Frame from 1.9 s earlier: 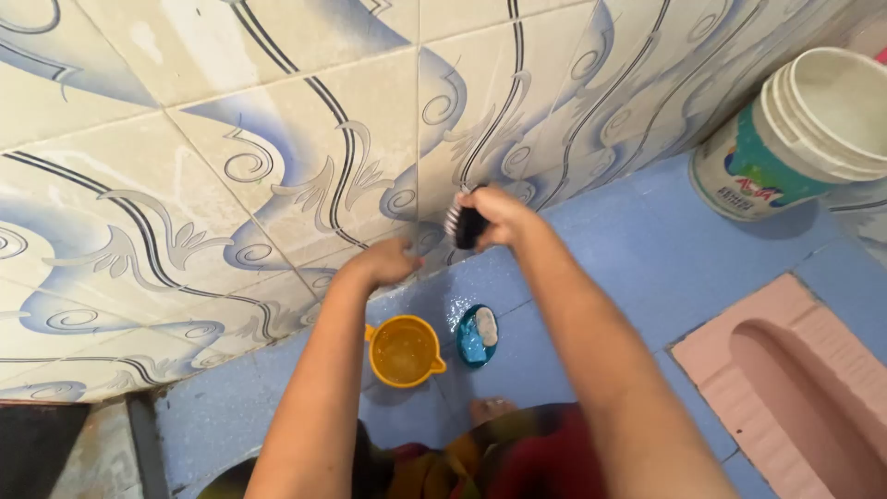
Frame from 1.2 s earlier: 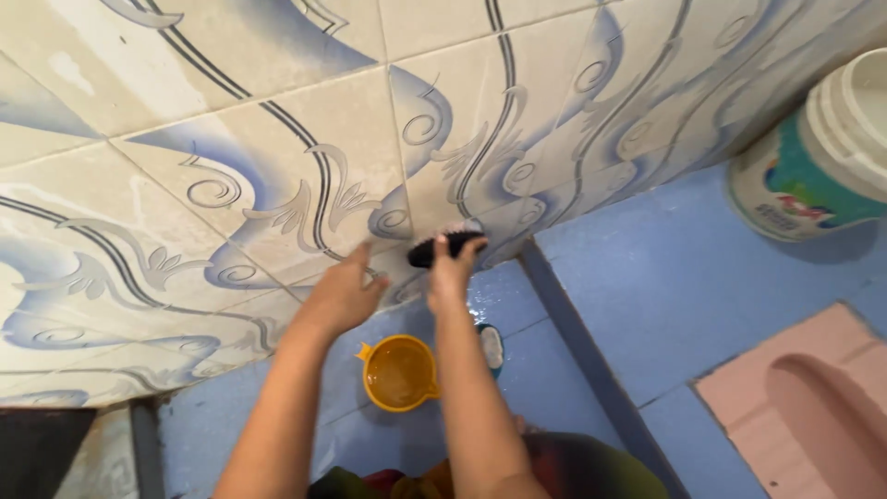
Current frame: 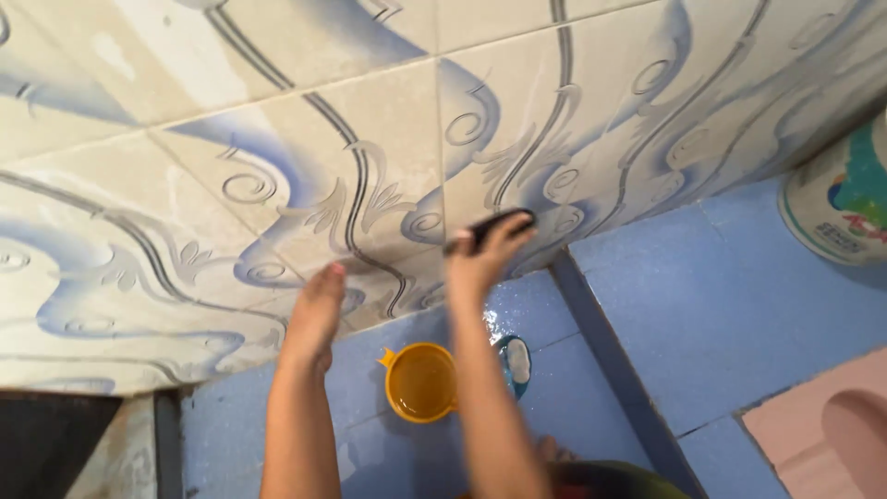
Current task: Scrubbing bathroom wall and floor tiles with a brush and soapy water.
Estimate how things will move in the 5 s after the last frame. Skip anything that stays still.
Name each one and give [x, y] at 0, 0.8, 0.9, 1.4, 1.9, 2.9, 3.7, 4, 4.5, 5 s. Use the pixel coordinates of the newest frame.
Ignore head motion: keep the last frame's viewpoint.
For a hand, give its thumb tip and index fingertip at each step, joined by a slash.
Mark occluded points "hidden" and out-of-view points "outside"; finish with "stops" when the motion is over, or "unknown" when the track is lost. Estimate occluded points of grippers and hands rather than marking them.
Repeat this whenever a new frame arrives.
black scrub brush: [489, 231] [438, 184] [417, 185] [524, 236] [531, 262] [535, 165] [491, 221] [485, 214] [511, 150] [262, 269]
left hand: [337, 266]/[337, 266] [298, 249]/[339, 261] [301, 249]/[344, 260] [298, 266]/[371, 272] [319, 268]/[392, 256] [324, 278]/[419, 238] [331, 252]/[399, 262] [333, 248]/[363, 270] [203, 272]/[246, 259] [173, 315]/[211, 292]
right hand: [467, 229]/[531, 210] [396, 212]/[433, 172] [390, 213]/[410, 176] [526, 211]/[565, 221] [548, 248]/[557, 256] [484, 188]/[552, 156] [455, 224]/[508, 220] [454, 202]/[504, 213] [472, 151]/[535, 145] [285, 280]/[229, 279]

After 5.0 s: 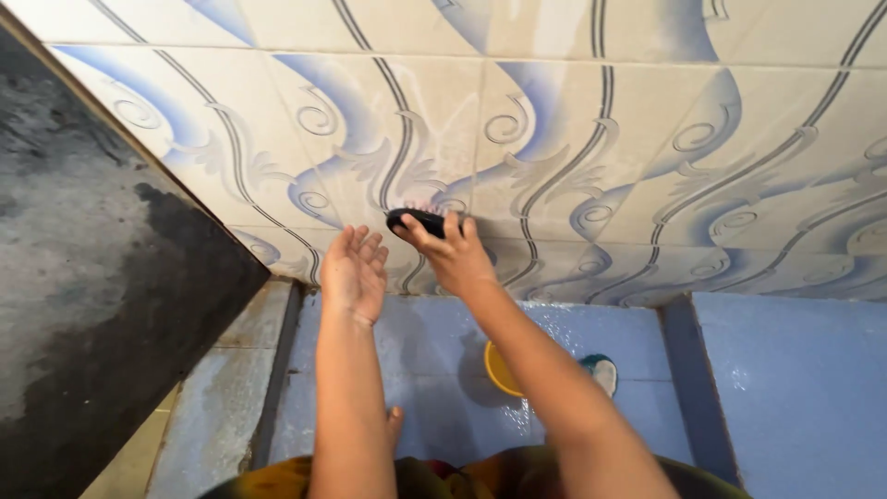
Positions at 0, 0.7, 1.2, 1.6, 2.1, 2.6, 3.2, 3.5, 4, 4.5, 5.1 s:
black scrub brush: [423, 220] [420, 240] [421, 276] [359, 196] [340, 152] [334, 230] [336, 259] [307, 250] [260, 154] [379, 169] [494, 169]
left hand: [347, 232]/[369, 226] [333, 257]/[354, 245] [351, 271]/[369, 261] [328, 284]/[343, 275] [312, 292]/[328, 283] [312, 302]/[328, 292] [312, 309]/[329, 298] [311, 311]/[326, 301] [320, 312]/[335, 301] [353, 248]/[361, 241] [425, 266]/[436, 257]
right hand: [434, 237]/[397, 219] [448, 256]/[409, 248] [446, 288]/[414, 280] [372, 220]/[332, 204] [340, 191]/[300, 173] [349, 243]/[317, 230] [362, 273]/[348, 265] [330, 265]/[306, 251] [263, 176]/[229, 156] [388, 196]/[362, 178] [477, 212]/[455, 196]

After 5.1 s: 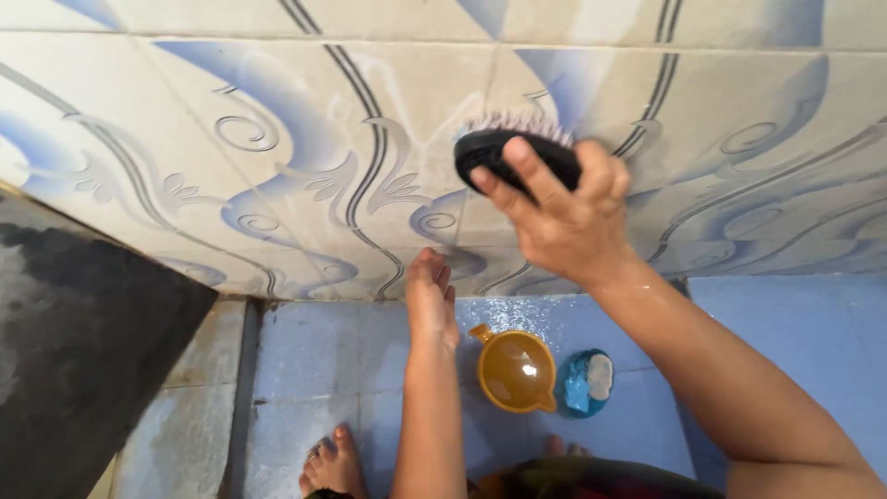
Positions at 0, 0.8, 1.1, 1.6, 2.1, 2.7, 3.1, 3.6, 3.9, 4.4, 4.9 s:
black scrub brush: [517, 155] [473, 197] [487, 158] [437, 197] [570, 204] [346, 225] [532, 202] [476, 207] [385, 215] [514, 219] [495, 226]
left hand: [422, 261]/[433, 248] [440, 211]/[413, 187] [463, 176]/[428, 142] [416, 206]/[382, 189] [546, 210]/[523, 192] [328, 235]/[293, 223] [512, 204]/[494, 186] [451, 211]/[428, 192] [361, 221]/[328, 206] [492, 222]/[479, 208] [470, 229]/[454, 216]
right hand: [496, 208]/[470, 191] [491, 226]/[491, 188] [532, 166]/[545, 145] [464, 197]/[489, 169] [594, 205]/[631, 183] [368, 224]/[388, 201] [556, 207]/[593, 193] [503, 212]/[536, 195] [410, 214]/[435, 200] [536, 224]/[568, 212] [516, 229]/[544, 218]

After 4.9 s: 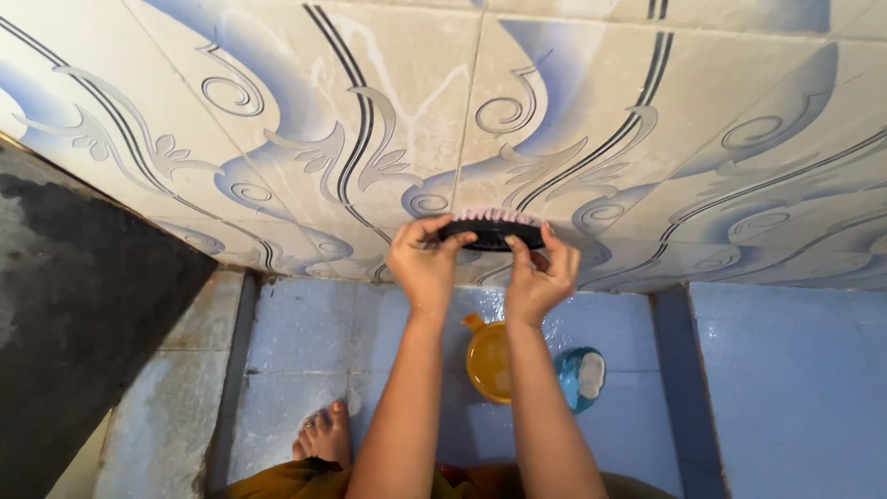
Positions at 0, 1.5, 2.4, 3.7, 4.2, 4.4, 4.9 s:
black scrub brush: [491, 231] [543, 233] [442, 213] [484, 214] [457, 232] [437, 206] [419, 261]
left hand: [465, 233]/[449, 220] [519, 234]/[502, 216] [413, 211]/[394, 200] [478, 207]/[486, 182] [449, 217]/[442, 199] [436, 197]/[418, 180] [407, 239]/[389, 234]
right hand: [512, 236]/[541, 226] [563, 235]/[596, 225] [459, 226]/[490, 223] [465, 228]/[473, 211] [468, 246]/[486, 233] [453, 229]/[473, 223] [441, 258]/[452, 253]

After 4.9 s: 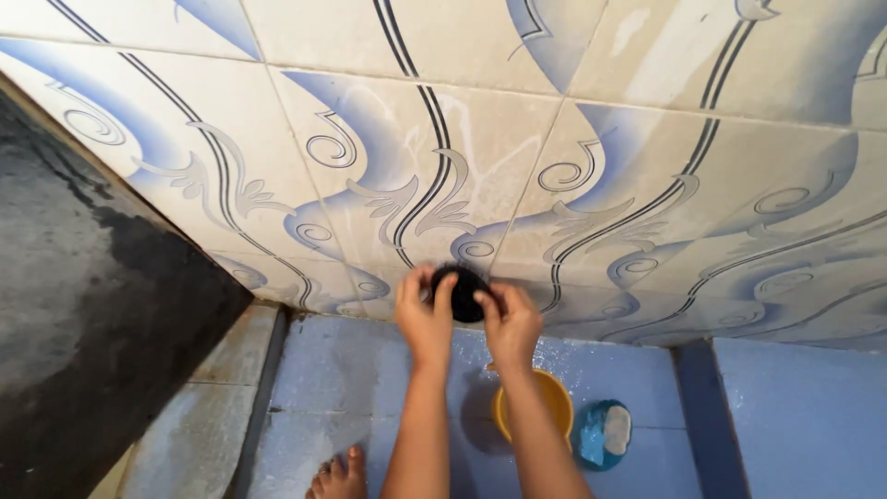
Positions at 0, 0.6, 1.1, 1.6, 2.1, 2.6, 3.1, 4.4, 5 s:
black scrub brush: [460, 292] [476, 274] [529, 247] [521, 256] [481, 276] [464, 288] [464, 244] [371, 198] [356, 196]
left hand: [452, 271]/[434, 265] [472, 263]/[459, 252] [511, 240]/[486, 232] [507, 255]/[500, 228] [476, 287]/[464, 262] [463, 298]/[448, 277] [458, 247]/[439, 227] [378, 202]/[336, 179] [365, 199]/[323, 176]
right hand: [482, 291]/[492, 286] [502, 276]/[510, 273] [574, 241]/[586, 221] [547, 247]/[547, 240] [491, 280]/[489, 266] [475, 290]/[468, 278] [473, 238]/[469, 229] [380, 189]/[372, 176] [355, 194]/[344, 180]

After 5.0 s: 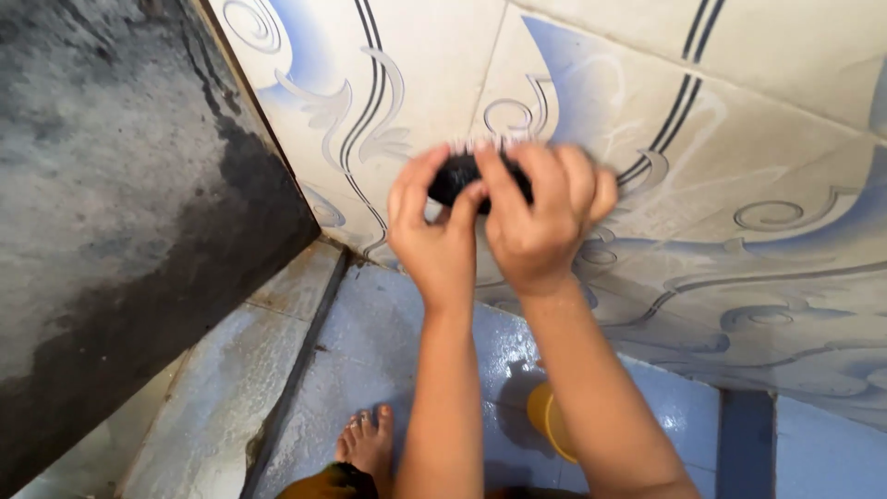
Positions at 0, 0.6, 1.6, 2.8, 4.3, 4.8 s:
black scrub brush: [478, 179] [490, 220] [529, 299] [597, 287] [623, 308] [637, 311]
left hand: [478, 183]/[444, 149] [495, 225]/[466, 204] [519, 308]/[509, 299] [561, 295]/[554, 284] [596, 311]/[594, 301] [606, 315]/[607, 304]
right hand: [484, 178]/[478, 161] [497, 224]/[490, 196] [530, 316]/[529, 300] [602, 288]/[594, 282] [630, 307]/[625, 291] [643, 313]/[640, 299]

